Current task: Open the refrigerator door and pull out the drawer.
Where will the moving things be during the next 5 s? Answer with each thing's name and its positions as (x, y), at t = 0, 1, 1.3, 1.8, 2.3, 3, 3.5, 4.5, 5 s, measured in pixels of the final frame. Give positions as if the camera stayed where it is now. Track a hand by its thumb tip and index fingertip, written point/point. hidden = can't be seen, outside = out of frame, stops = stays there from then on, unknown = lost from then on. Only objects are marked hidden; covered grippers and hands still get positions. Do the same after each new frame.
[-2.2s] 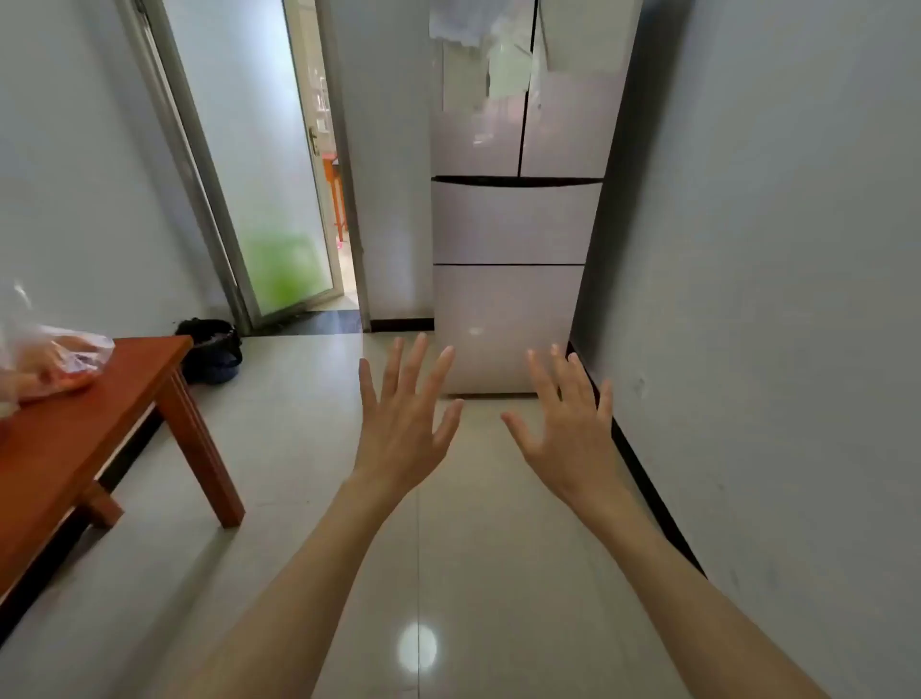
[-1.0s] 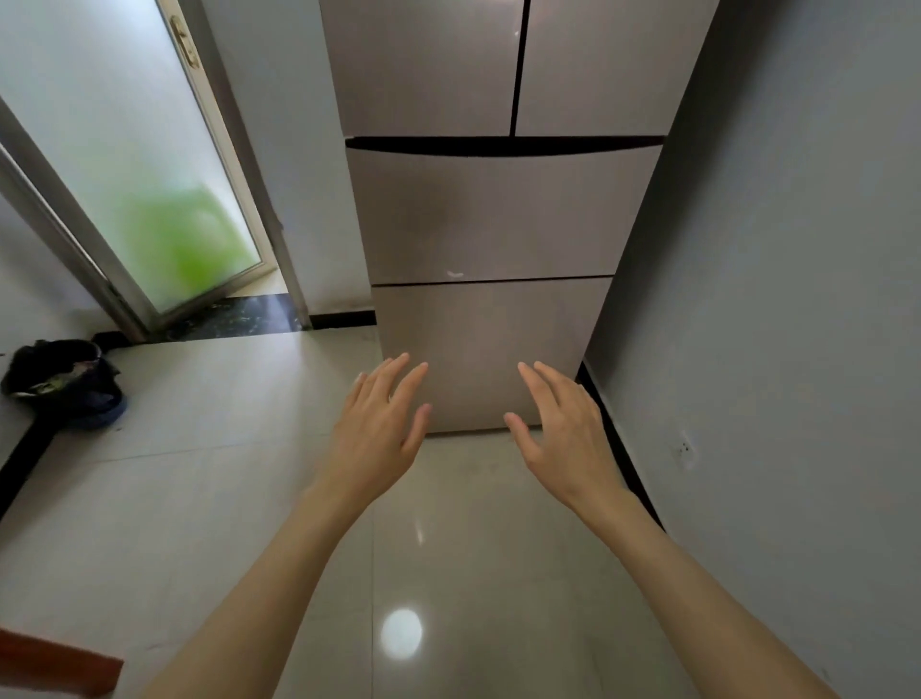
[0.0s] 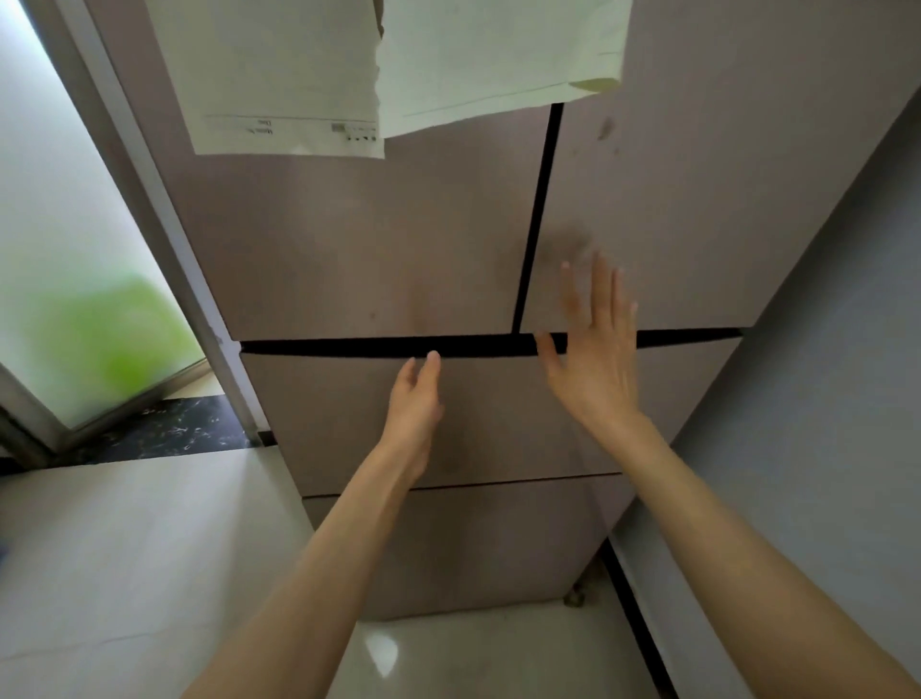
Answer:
left refrigerator door: (353, 173) (340, 143) (340, 126) (348, 99) (330, 65) (330, 49) (325, 69) (326, 106) (237, 123)
left hand: (438, 356)/(420, 355) (414, 309)/(430, 332) (416, 310)/(431, 332) (415, 311)/(432, 334) (344, 270)/(356, 274) (454, 191)/(467, 118) (463, 230)/(455, 118) (491, 305)/(365, 150) (257, 419)/(97, 235)
right hand: (542, 332)/(571, 264) (538, 308)/(571, 239) (538, 310)/(570, 238) (538, 309)/(572, 236) (545, 312)/(543, 307) (510, 287)/(472, 312) (508, 321)/(472, 339) (494, 344)/(529, 303) (430, 377)/(497, 305)

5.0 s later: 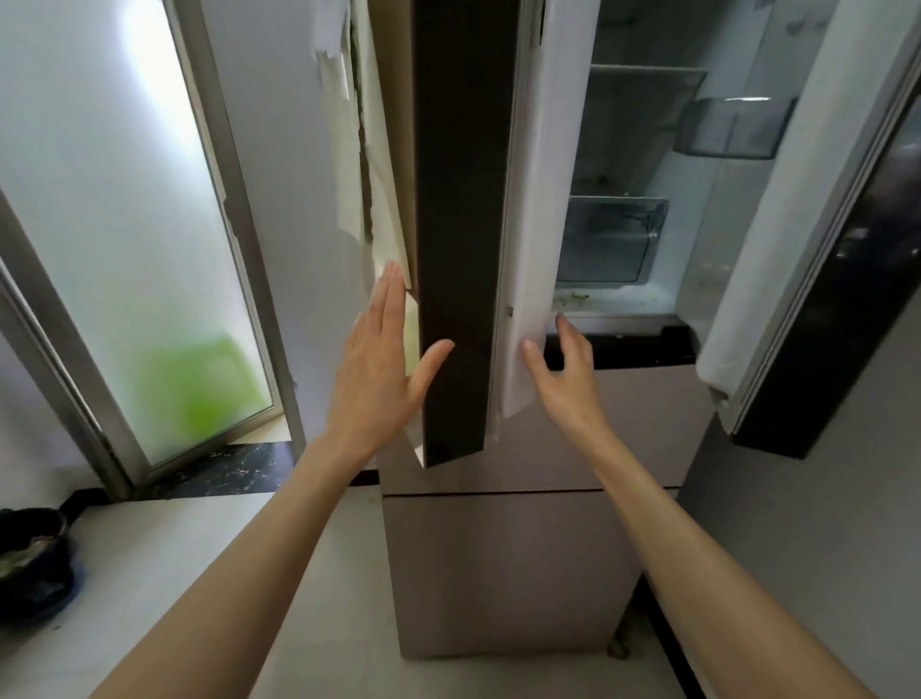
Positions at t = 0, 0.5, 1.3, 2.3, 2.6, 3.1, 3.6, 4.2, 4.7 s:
left refrigerator door: (453, 216) (290, 219) (255, 182) (409, 246) stops
right refrigerator door: (813, 231) (813, 231) (813, 231) outside outside outside outside (756, 269) (756, 269)
left hand: (458, 337)/(399, 260) (246, 357)/(186, 289) (243, 359)/(197, 295) (816, 387)/(822, 313) (897, 404)/outside (880, 415)/outside (841, 390)/(852, 335) (578, 281)/(576, 243) (499, 224)/(495, 190)
right hand: (524, 339)/(557, 307) (363, 399)/(361, 349) (414, 365)/(411, 304) (881, 334)/(913, 261) outside outside outside (644, 285)/(655, 249) (589, 217)/(598, 187)

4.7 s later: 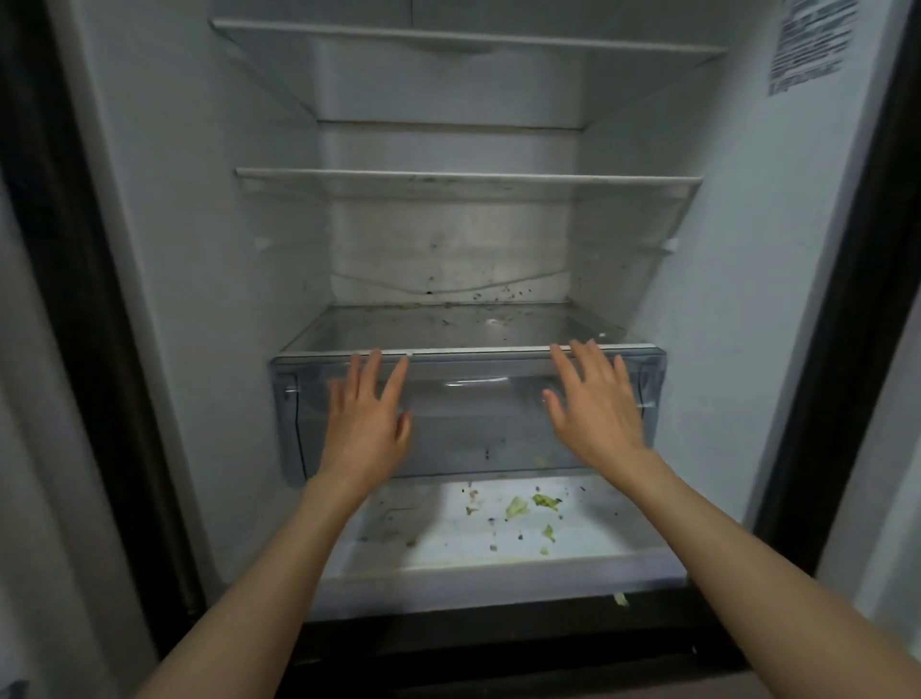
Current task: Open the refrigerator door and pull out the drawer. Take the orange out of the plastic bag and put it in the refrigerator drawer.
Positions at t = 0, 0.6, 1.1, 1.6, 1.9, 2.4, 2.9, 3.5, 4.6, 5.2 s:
clear refrigerator drawer: (469, 412) (477, 425) (489, 456) (487, 465) (505, 457) (505, 457) (505, 457) hidden hidden hidden
left hand: (405, 403)/(397, 351) (403, 396)/(387, 368) (396, 411)/(376, 387) (377, 423)/(373, 391) (393, 519)/(388, 464) outside unknown
right hand: (549, 386)/(558, 339) (563, 385)/(578, 365) (590, 400)/(603, 380) (601, 412)/(612, 384) (562, 528)/(565, 477) outside unknown

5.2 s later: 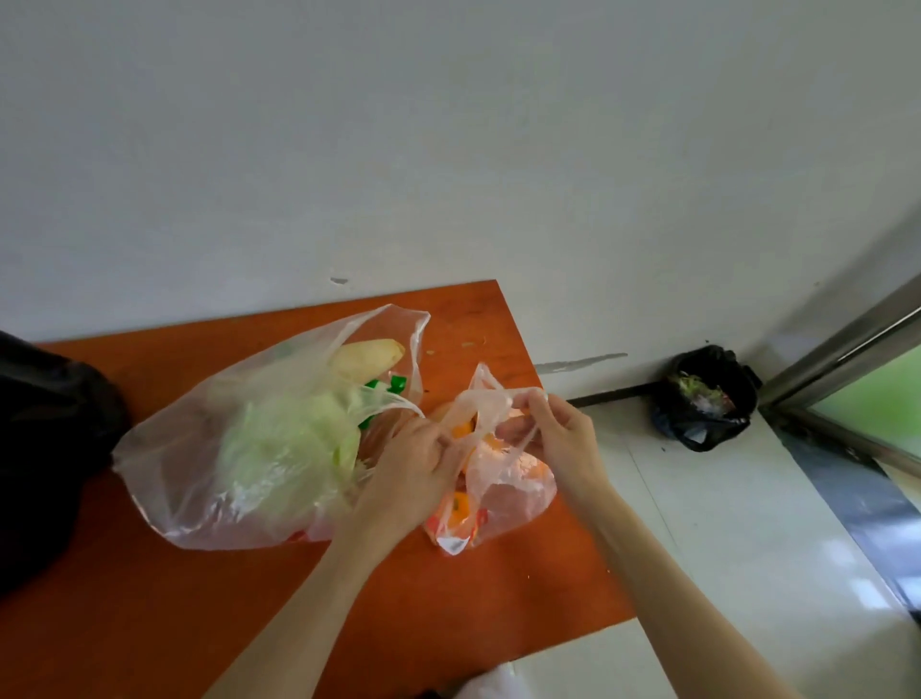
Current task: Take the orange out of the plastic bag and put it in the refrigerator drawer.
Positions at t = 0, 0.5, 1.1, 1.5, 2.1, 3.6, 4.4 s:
clear plastic bag of oranges: (489, 468) (482, 463) (506, 477) (509, 499) (507, 505) (528, 522) (528, 522)
orange: hidden (517, 469) (517, 469) (517, 469) (517, 469) (526, 501) (532, 502)
orange: hidden hidden (629, 497) (629, 497) (629, 497) (615, 488) (635, 465)
left hand: (457, 437)/(454, 443) (453, 409)/(448, 413) (440, 461)/(448, 467) (407, 477)/(424, 465) (433, 472)/(445, 463) (513, 513)/(512, 475) (534, 525)/(517, 475)
right hand: (529, 392)/(507, 410) (515, 461)/(548, 416) (614, 468)/(600, 464) (604, 498)/(575, 507) (625, 488)/(589, 493) (564, 488)/(566, 455) (549, 522)/(559, 455)

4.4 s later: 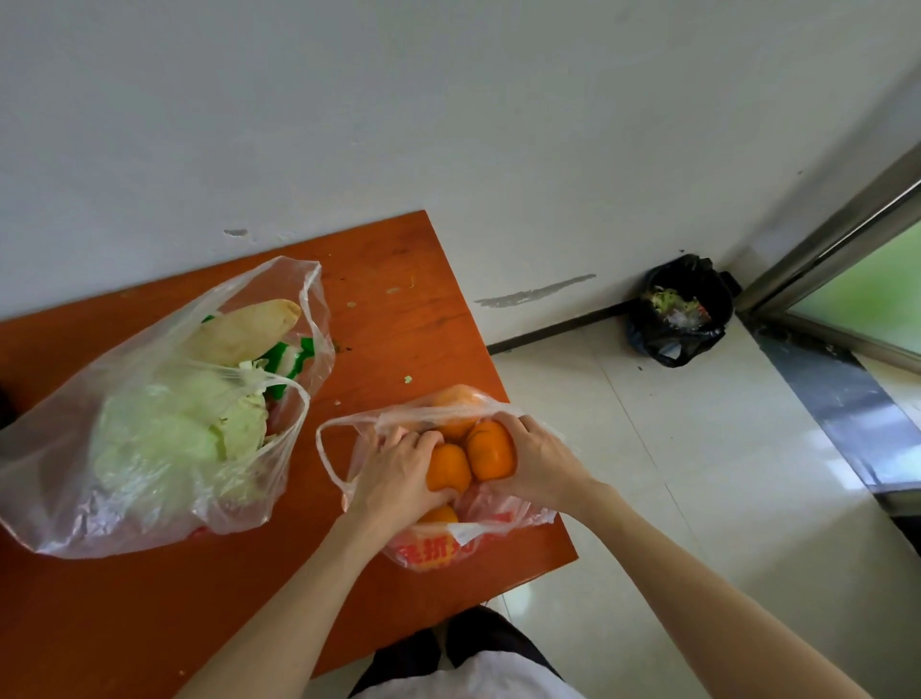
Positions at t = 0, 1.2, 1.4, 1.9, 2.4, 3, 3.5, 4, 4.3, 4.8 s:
orange: (446, 467) outside outside hidden hidden hidden hidden hidden hidden hidden
left hand: (458, 486)/(441, 434) outside unknown
right hand: (472, 482)/(485, 408) outside unknown

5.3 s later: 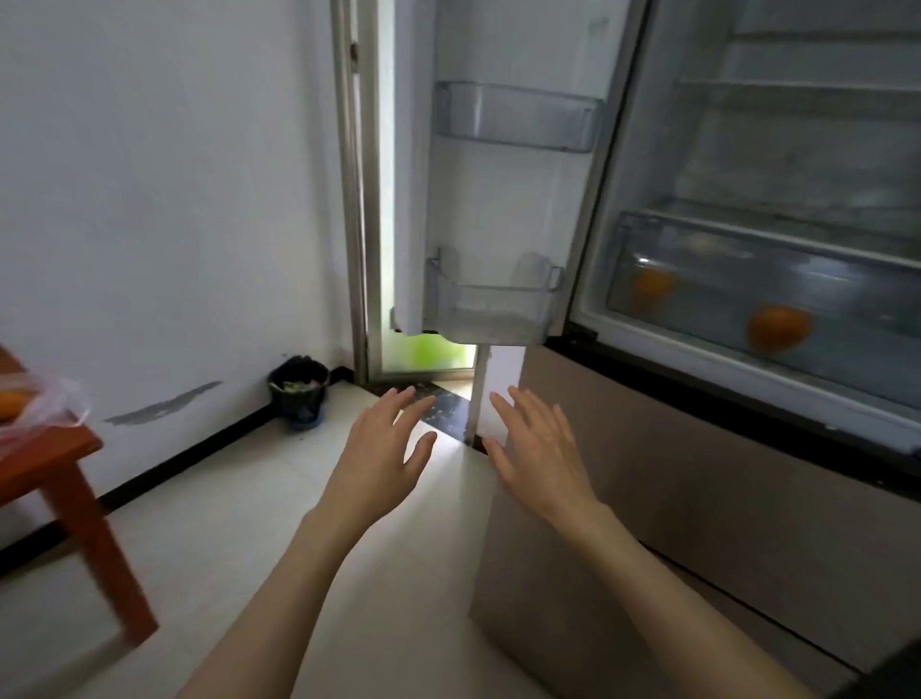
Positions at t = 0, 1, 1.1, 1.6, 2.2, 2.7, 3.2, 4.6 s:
orange: hidden outside outside outside outside outside outside (308, 535)
orange: hidden outside outside outside outside outside outside (371, 609)
left hand: (432, 435)/(430, 409) outside outside outside outside outside outside (296, 562)/(340, 516)
right hand: (486, 430)/(492, 384) outside outside outside outside outside outside (332, 579)/(402, 580)

